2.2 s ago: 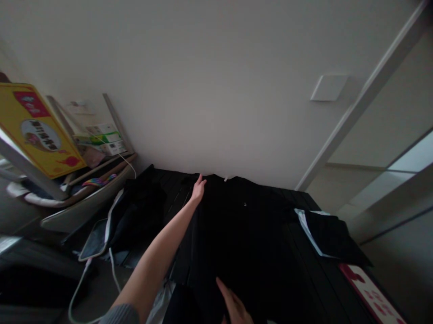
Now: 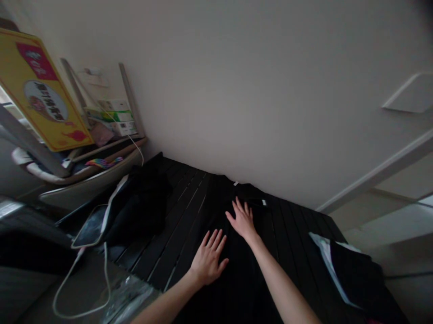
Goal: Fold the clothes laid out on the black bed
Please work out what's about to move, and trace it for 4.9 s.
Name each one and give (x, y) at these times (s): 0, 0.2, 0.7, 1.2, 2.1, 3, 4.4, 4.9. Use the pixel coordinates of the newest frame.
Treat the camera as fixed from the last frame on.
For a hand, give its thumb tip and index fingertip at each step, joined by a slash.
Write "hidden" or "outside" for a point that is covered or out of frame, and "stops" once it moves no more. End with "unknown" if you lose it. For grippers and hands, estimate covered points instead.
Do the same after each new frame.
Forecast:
black T-shirt with tiny chest emblem: (233, 255) (228, 255) (233, 249) (231, 238) (232, 255) (221, 308) (231, 276) (237, 268)
left hand: (229, 262)/(229, 237) (229, 263)/(228, 237) (228, 262)/(226, 236) (226, 261)/(225, 234) (227, 264)/(226, 239) (174, 313)/(191, 295) (196, 290)/(192, 257) (212, 233)/(216, 220)
right hand: (229, 215)/(234, 203) (221, 221)/(222, 208) (247, 220)/(258, 206) (233, 186)/(232, 183) (253, 260)/(251, 252) outside (267, 306)/(275, 282) (274, 250)/(272, 241)

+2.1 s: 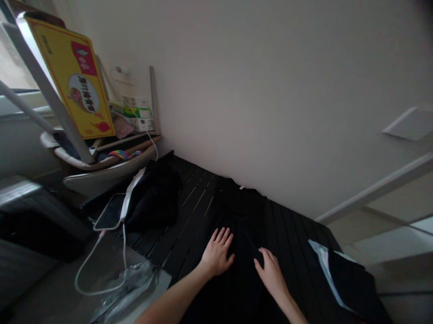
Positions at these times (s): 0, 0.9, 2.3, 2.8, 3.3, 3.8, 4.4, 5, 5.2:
black T-shirt with tiny chest emblem: (238, 252) (233, 306) (242, 276) (251, 267) (243, 236) (241, 241) (249, 262) (390, 287) (384, 284)
left hand: (237, 258)/(236, 235) (192, 294)/(207, 280) (210, 277)/(206, 247) (228, 227)/(230, 216) (232, 218)/(232, 206) (223, 220)/(219, 208) (231, 259)/(236, 245) (353, 283)/(353, 255) (314, 258)/(313, 240)
right hand: (259, 257)/(257, 250) outside (273, 298)/(279, 278) (282, 248)/(280, 240) (252, 225)/(257, 217) (256, 235)/(267, 231) (265, 267)/(260, 254) (411, 286)/(408, 265) (371, 269)/(378, 256)

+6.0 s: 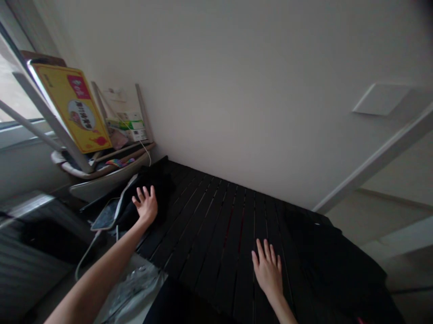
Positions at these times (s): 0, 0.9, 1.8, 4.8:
black T-shirt with white chest logo: (149, 193) (230, 246) (235, 305) outside
left hand: (155, 199)/(156, 192) (240, 279)/(249, 266) (220, 268)/(215, 241) (220, 300)/(219, 295)
right hand: (254, 254)/(258, 241) (255, 263)/(258, 243) (257, 263)/(261, 268) outside/(233, 311)

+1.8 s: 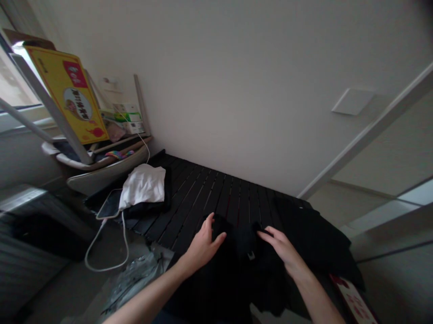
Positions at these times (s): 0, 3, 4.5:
black T-shirt with white chest logo: (240, 265) (233, 281) (227, 202)
left hand: (227, 238)/(221, 220) (229, 262)/(226, 261) (206, 188)/(204, 180)
right hand: (257, 232)/(260, 237) (243, 281)/(238, 271) (252, 204)/(254, 198)

